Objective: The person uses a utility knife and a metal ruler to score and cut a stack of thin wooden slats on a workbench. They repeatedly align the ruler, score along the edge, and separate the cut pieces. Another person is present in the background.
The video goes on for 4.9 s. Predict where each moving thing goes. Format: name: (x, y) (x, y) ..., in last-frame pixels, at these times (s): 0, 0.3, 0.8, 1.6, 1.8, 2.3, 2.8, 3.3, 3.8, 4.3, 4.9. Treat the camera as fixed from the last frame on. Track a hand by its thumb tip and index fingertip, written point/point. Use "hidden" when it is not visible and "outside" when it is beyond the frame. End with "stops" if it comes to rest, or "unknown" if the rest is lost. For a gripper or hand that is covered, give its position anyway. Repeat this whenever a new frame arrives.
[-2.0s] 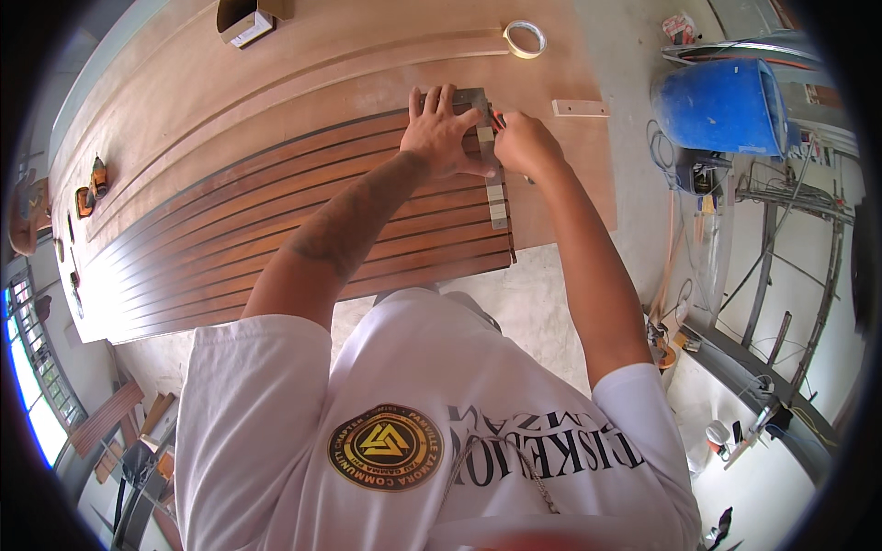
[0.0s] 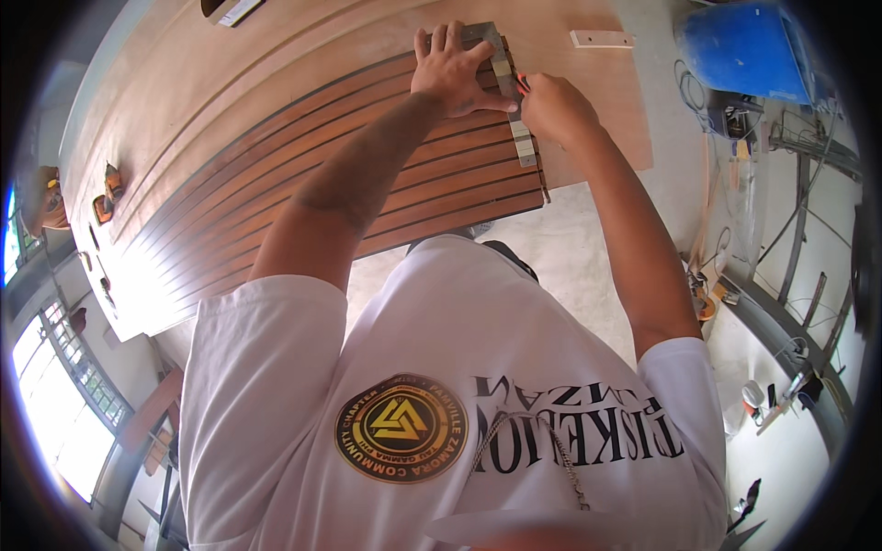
red and black utility knife: (524, 85) (554, 149) (581, 128) (553, 35) stops
metal L-shaped square ruler: (507, 83) (509, 87) (509, 83) (510, 78) (510, 76) (508, 75) (468, 89) (326, 149) (360, 248) (384, 307) (432, 302)
thin dark slat offcut strip: (540, 165) (540, 165) (540, 165) (540, 165) (540, 165) (522, 116) (518, 113) (513, 112) (522, 118) (528, 117) (537, 94)
left hand: (506, 105)/(490, 47) (507, 102)/(488, 46) (493, 109)/(475, 46) (490, 111)/(472, 46) (492, 107)/(478, 43) (494, 106)/(480, 44) (420, 55)/(413, 37) (278, 192)/(281, 184) (382, 340)/(394, 331) (393, 323)/(409, 317) (425, 320)/(441, 323)
right hand: (534, 103)/(531, 97) (558, 150)/(559, 138) (569, 139)/(568, 132) (509, 32)/(511, 24) (490, 35)/(480, 28) (493, 35)/(487, 28) (505, 26)/(497, 17) (555, 56)/(553, 44) (520, 120)/(525, 108) (521, 103)/(529, 101) (534, 87)/(549, 88)

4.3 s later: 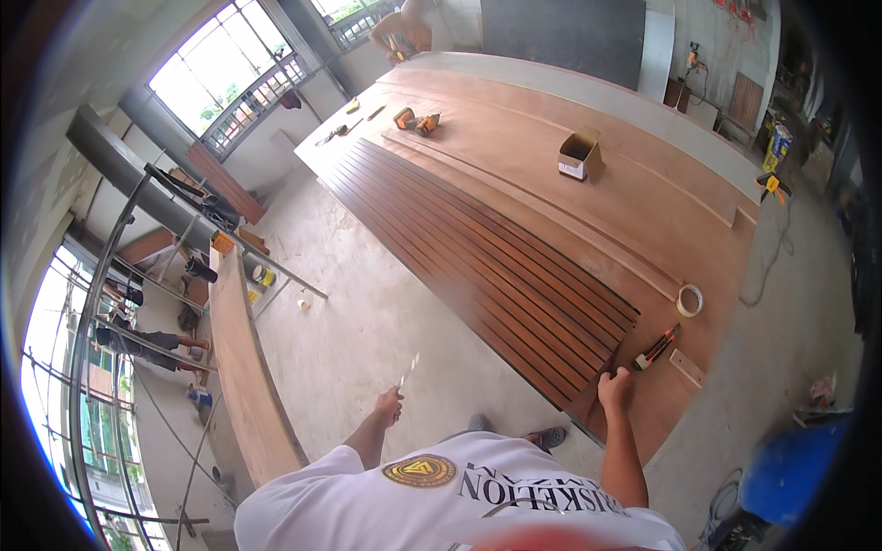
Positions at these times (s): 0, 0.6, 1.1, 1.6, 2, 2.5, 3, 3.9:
metal L-shaped square ruler: (408, 373) (421, 415) (424, 404) (429, 406) (481, 320) (615, 258) (636, 274) (636, 274)
thin dark slat offcut strip: (604, 382) (622, 378) (625, 369) (625, 369) (627, 409) (648, 533) (725, 516) (819, 420)
left hand: (395, 387)/(404, 399) (401, 417)/(402, 433) (407, 411)/(410, 425) (413, 414)/(417, 427) (440, 308)/(444, 309) (597, 234)/(588, 218) (734, 504)/(732, 499) (821, 424)/(825, 419)
right hand: (609, 373)/(614, 378) (625, 374)/(631, 384) (628, 370)/(635, 379) (629, 370)/(635, 379) (624, 407)/(632, 413) (625, 546)/(624, 550) (708, 530)/(705, 524) (818, 417)/(816, 416)

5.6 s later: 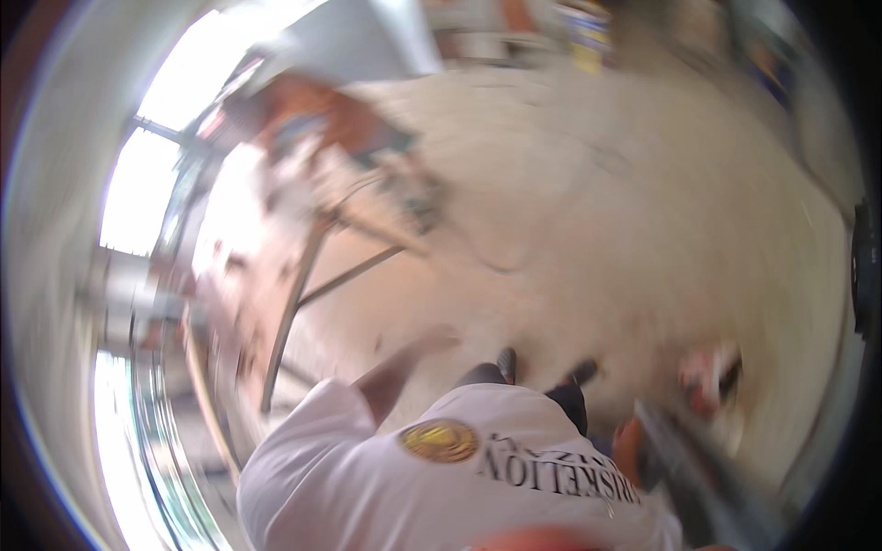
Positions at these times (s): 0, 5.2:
left hand: (454, 344)/(450, 334) (143, 442)/(133, 437)

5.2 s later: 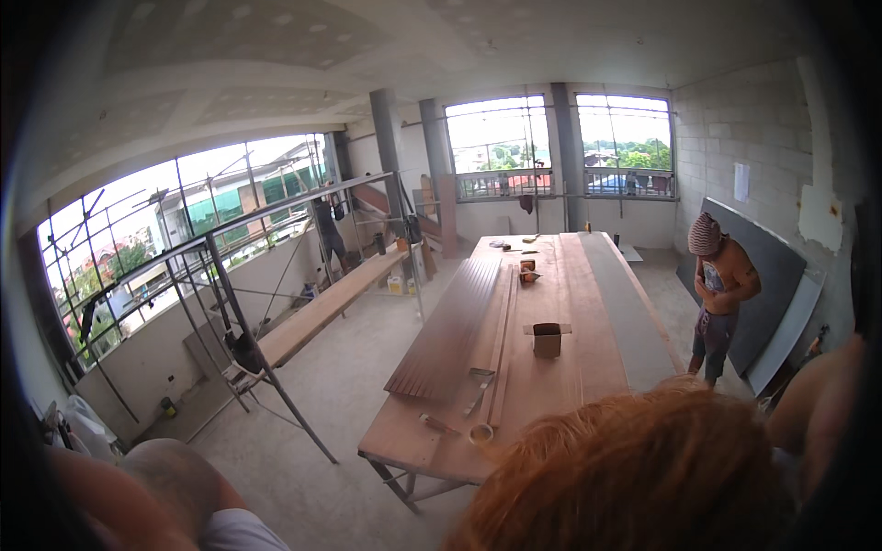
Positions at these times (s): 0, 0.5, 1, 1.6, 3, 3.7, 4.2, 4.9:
left hand: (202, 456)/(187, 417) (183, 442)/(176, 419) (188, 403)/(189, 386) (251, 468)/(252, 468) (340, 384)/(343, 383) (400, 364)/(403, 363) (372, 368)/(373, 370) (392, 365)/(394, 365)

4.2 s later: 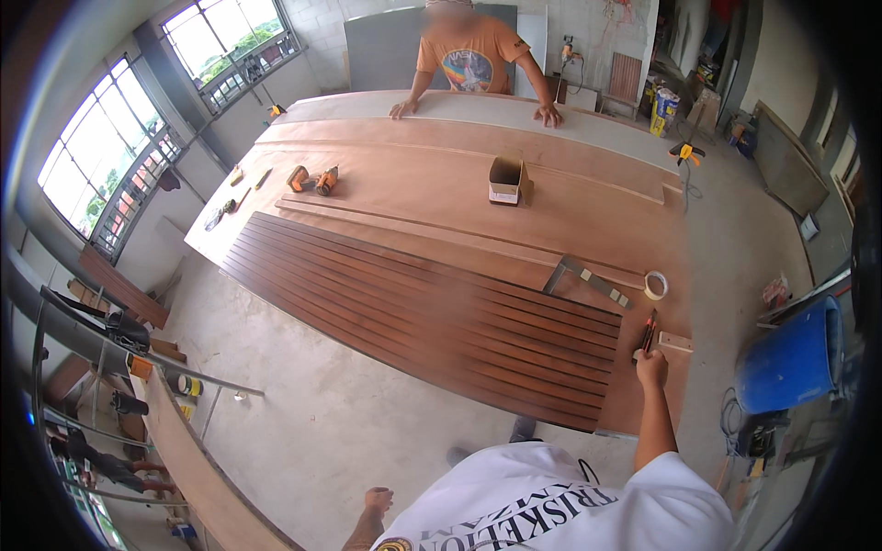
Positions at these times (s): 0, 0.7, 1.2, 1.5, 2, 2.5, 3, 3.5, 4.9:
red and black utility knife: (648, 335) (644, 336) (653, 349) (646, 367) stops
metal L-shaped square ruler: (590, 278) (590, 278) (590, 278) (590, 278) (590, 278) (588, 278) (585, 231) (434, 389) (331, 436)
left hand: (393, 491)/(391, 489) (397, 457)/(391, 454) (395, 464)/(391, 461) (396, 463)/(391, 459) (403, 481)/(398, 481) (398, 475)/(392, 474) (416, 444)/(409, 438) (421, 410)/(421, 402) (337, 448)/(338, 454)
right hand: (639, 352)/(646, 360) (633, 359)/(642, 364) (651, 359)/(661, 363) (649, 334)/(656, 333) (626, 314)/(632, 309) (612, 298)/(619, 292) (623, 260)/(626, 257) (492, 364)/(491, 360) (353, 352)/(355, 340)

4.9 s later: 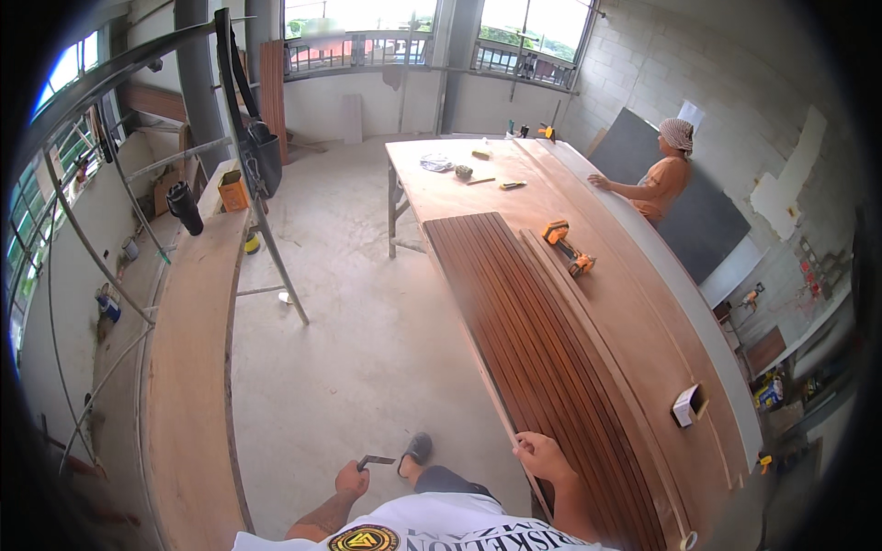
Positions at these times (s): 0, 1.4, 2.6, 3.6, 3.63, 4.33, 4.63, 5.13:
metal L-shaped square ruler: (375, 460) (444, 188) stops
left hand: (366, 469)/(357, 471) (443, 207)/(447, 199) (444, 231)/(452, 219) (447, 238)/(452, 221) (447, 237)/(452, 222) (443, 227)/(448, 215) (442, 227)/(448, 214) (441, 234)/(448, 218)
right hand: (515, 451)/(519, 437) (433, 341)/(445, 345) (475, 374)/(493, 373) (501, 339)/(519, 346) (500, 339)/(519, 345) (489, 316)/(506, 325) stops

